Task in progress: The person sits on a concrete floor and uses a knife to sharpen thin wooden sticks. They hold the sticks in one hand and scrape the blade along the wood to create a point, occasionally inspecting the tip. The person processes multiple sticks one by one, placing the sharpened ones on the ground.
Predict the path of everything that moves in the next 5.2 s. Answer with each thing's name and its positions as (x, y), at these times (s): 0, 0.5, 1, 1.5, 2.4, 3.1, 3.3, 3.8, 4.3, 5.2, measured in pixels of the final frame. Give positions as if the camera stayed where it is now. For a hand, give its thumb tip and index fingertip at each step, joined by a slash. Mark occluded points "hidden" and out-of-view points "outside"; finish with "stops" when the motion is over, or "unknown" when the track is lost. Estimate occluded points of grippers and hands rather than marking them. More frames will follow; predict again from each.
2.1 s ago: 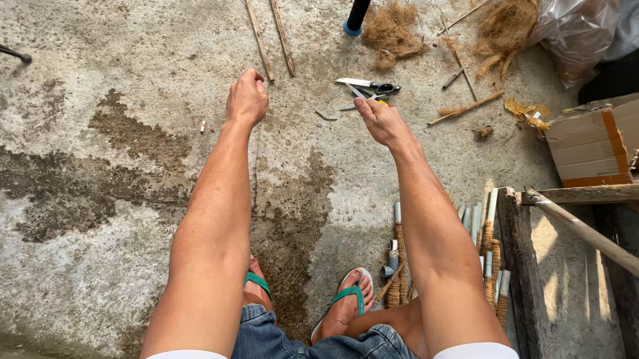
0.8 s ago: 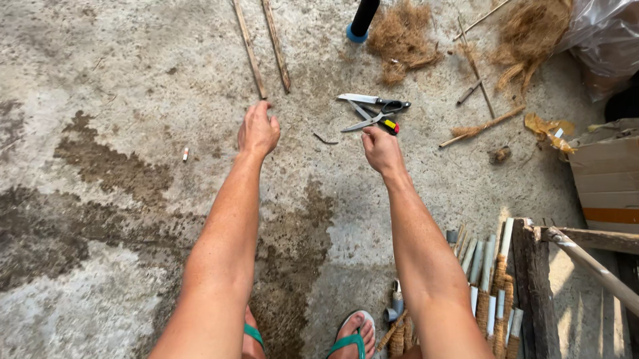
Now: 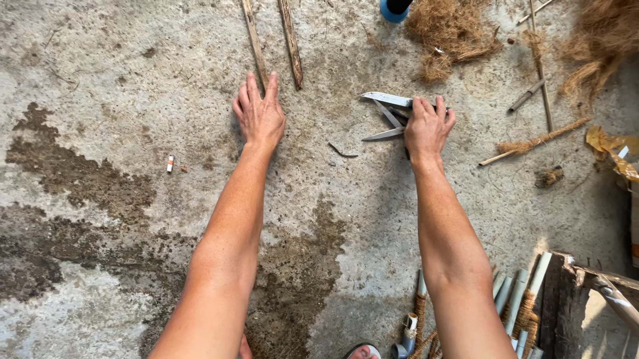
black-handled knife: (404, 102) (407, 112) (427, 150) (516, 303) outside outside outside outside outside outside
flat wooden stick: (254, 42) (256, 27) (261, 78) (391, 292) outside outside outside outside outside outside
black-handled scissors: (399, 129) (407, 136) (420, 184) (460, 306) stops
left hand: (273, 101)/(274, 73) (272, 110)/(270, 91) (277, 140)/(282, 124) (421, 325)/(396, 297) outside outside outside outside outside outside
right hand: (417, 111)/(416, 100) (431, 120)/(422, 110) (445, 164)/(448, 149) (473, 347)/(476, 303) outside outside outside outside outside outside

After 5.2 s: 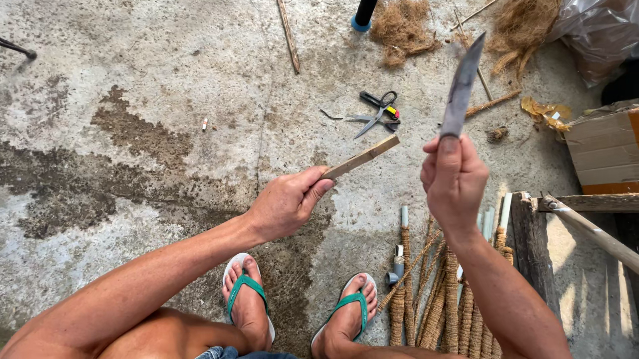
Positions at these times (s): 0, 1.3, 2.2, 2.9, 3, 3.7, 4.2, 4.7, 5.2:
black-handled knife: (457, 105) (362, 132) (370, 147) (387, 151) (338, 159) (341, 159) (366, 179) (356, 171) (341, 172)
flat wooden stick: (334, 173) (344, 149) (338, 159) (336, 161) (337, 164) (337, 167) (336, 170) stops
left hand: (330, 186)/(331, 179) (348, 157)/(348, 132) (335, 167)/(336, 155) (331, 169)/(334, 157) (330, 169)/(335, 157) (333, 175)/(336, 163) (331, 177)/(337, 165) (329, 177)/(335, 164) (330, 180)/(338, 169)
right hand: (447, 143)/(425, 153) (344, 162)/(347, 151) (369, 190)/(378, 161) (381, 194)/(386, 166) (346, 189)/(342, 167) (352, 193)/(347, 173) (360, 204)/(367, 178) (362, 204)/(354, 197) (348, 194)/(344, 195)

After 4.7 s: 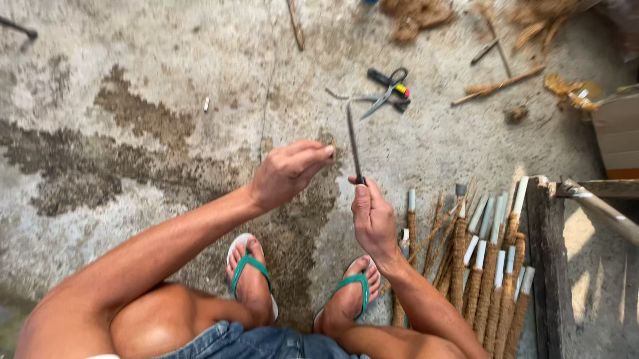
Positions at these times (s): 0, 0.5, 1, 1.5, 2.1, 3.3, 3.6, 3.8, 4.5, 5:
black-handled knife: (355, 155) (340, 156) (361, 158) (337, 153) (337, 156) (336, 155) (336, 155) (352, 162) (354, 149) (347, 141)
flat wooden stick: (332, 156) (334, 158) (333, 156) (331, 157) (329, 158) (331, 163) (330, 160) (325, 149) (322, 137) (335, 144)
left hand: (324, 163)/(330, 149) (326, 166)/(334, 155) (325, 166)/(332, 153) (327, 166)/(330, 154) (326, 167)/(329, 155) (322, 173)/(330, 159) (323, 170)/(329, 158) (317, 159)/(319, 148) (317, 143)/(319, 128) (336, 152)/(332, 144)
right hand: (361, 190)/(352, 182) (347, 179)/(343, 180) (358, 198)/(357, 177) (344, 185)/(340, 177) (345, 182)/(344, 181) (341, 175)/(338, 172) (343, 183)/(339, 181) (355, 179)/(354, 184) (357, 182)/(355, 163) (357, 182)/(360, 153)

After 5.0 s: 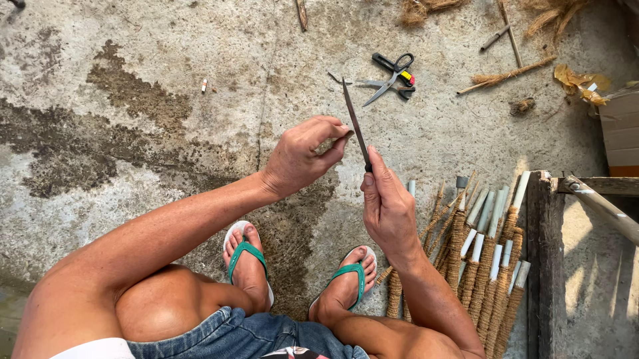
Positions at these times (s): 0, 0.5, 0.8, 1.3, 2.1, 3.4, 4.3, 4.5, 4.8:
black-handled knife: (358, 134) (360, 129) (359, 129) (361, 127) (367, 128) (379, 133) (388, 136) (383, 136) (374, 135)
flat wooden stick: (344, 136) (348, 139) (349, 140) (350, 138) (340, 142) (355, 138) (362, 140) (362, 136) (362, 134)
right hand: (366, 177)/(371, 147) (368, 171)/(373, 144) (367, 169)/(372, 143) (368, 165)/(373, 142) (371, 162)/(383, 158) (383, 159)/(397, 164) (387, 156)/(403, 165) (385, 158)/(401, 167) (380, 156)/(398, 163)

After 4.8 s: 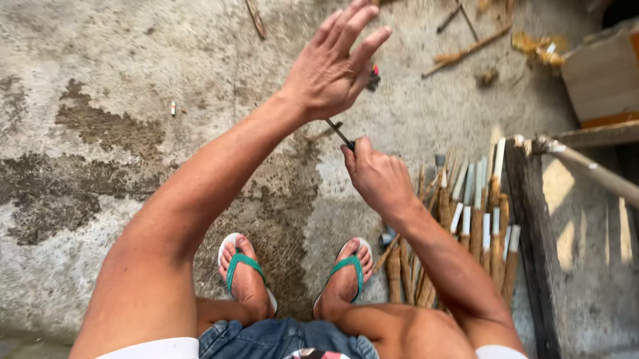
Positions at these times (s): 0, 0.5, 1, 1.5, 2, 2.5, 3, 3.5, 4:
black-handled knife: (336, 132) (324, 142) (326, 152) (328, 169) (329, 185) (327, 184) (326, 174) hidden hidden
flat wooden stick: (326, 133) (315, 143) (324, 150) (326, 167) (328, 190) (324, 190) (324, 171) (335, 183) (365, 201)
left hand: (367, 64)/(384, 29) (356, 46)/(364, 7) (343, 89)/(352, 61) (344, 102)/(346, 83) (340, 131)/(342, 121) (334, 128)/(338, 117) (315, 133)/(327, 119) (361, 215)/(364, 189) (393, 221)/(396, 193)
right hand: (345, 150)/(364, 155) (336, 161)/(354, 165) (334, 170)/(351, 172) (337, 184)/(352, 184) (339, 200)/(353, 202) (331, 197)/(346, 198) (335, 183)/(345, 186) (344, 210)/(344, 206) (380, 225)/(380, 226)

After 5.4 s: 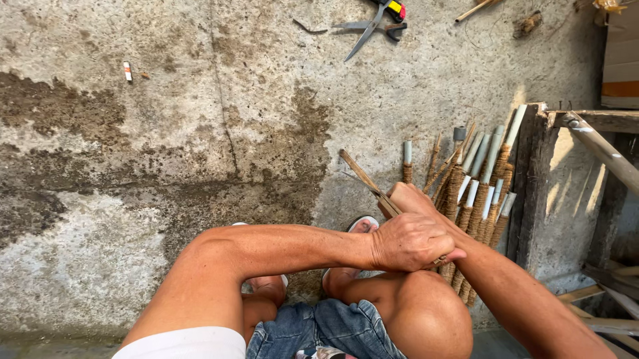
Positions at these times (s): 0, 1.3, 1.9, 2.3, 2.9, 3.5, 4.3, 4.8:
black-handled knife: (367, 187) (354, 171) (363, 166) (361, 164) (356, 164) (412, 167) (429, 177) (429, 175)
flat wooden stick: (387, 204) (388, 208) (389, 209) (391, 207) (395, 200) (432, 121) (358, 85) (371, 116)
thin wooden sliver: hidden hidden hidden hidden hidden hidden (377, 62) (445, 102)
left hand: (459, 261)/(436, 250) (459, 258)/(435, 253) (458, 262)/(433, 258) (463, 260)/(437, 257) (465, 259)/(434, 251) (453, 124)/(475, 98) (378, 10)/outside (397, 66)/(414, 40)
right hand: (387, 208)/(395, 210) (362, 185)/(369, 187) (367, 169)/(372, 179) (365, 166)/(371, 177) (361, 168)/(371, 168) (396, 172)/(398, 186) (407, 178)/(413, 194) (407, 181)/(411, 184)

